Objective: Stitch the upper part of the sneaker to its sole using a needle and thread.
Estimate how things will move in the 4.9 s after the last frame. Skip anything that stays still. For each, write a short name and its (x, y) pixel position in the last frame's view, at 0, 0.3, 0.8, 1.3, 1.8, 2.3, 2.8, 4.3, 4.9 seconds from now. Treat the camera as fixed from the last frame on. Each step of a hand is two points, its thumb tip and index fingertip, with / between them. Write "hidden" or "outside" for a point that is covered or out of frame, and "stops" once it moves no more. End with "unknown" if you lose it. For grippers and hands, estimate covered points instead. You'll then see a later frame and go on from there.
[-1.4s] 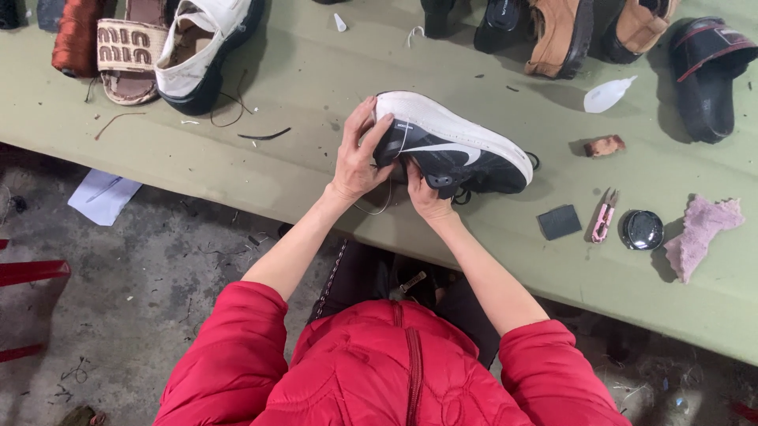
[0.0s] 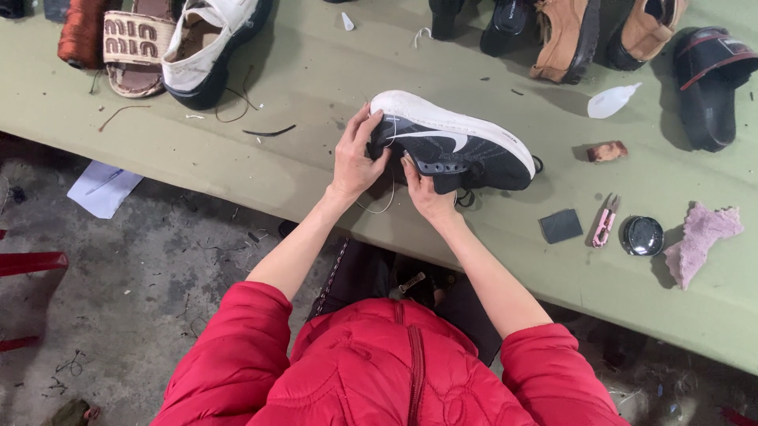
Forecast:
black sneaker with white sole: (452, 144) (452, 144) (451, 143) (449, 143) (450, 144) (458, 146) (464, 162) (471, 155) (471, 154)
white thread: (391, 142) (390, 142) (388, 139) (385, 139) (388, 140) (402, 141) (394, 190) (398, 202) (404, 194)
left hand: (384, 146)/(380, 114) (383, 146)/(380, 114) (381, 146)/(378, 112) (379, 146)/(377, 113) (379, 146)/(374, 110) (398, 150)/(379, 106) (419, 130)/(391, 120) (414, 121)/(393, 117) (407, 119)/(400, 108)
right hand: (403, 168)/(404, 163) (405, 170)/(406, 162) (407, 170)/(401, 159) (404, 170)/(402, 158) (400, 166)/(402, 155) (414, 165)/(417, 154) (418, 145)/(425, 159) (411, 139)/(416, 148) (421, 133)/(430, 140)

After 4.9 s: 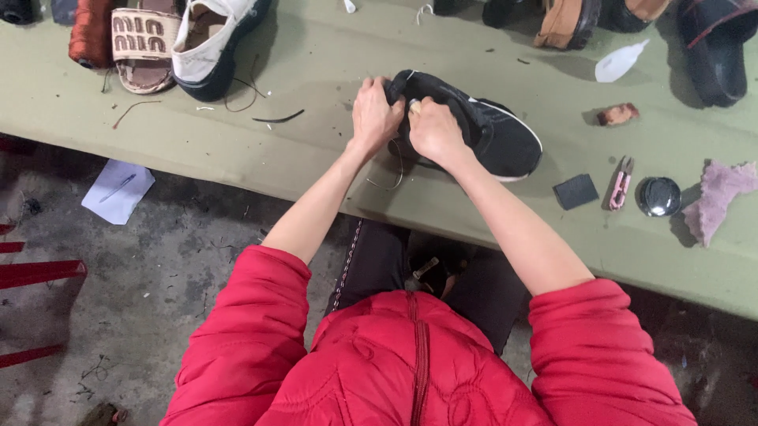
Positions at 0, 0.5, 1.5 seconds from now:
white thread: (400, 173) (400, 185) (393, 189)
right hand: (413, 109)/(422, 117) (408, 104)/(406, 128) (395, 118)/(399, 136)

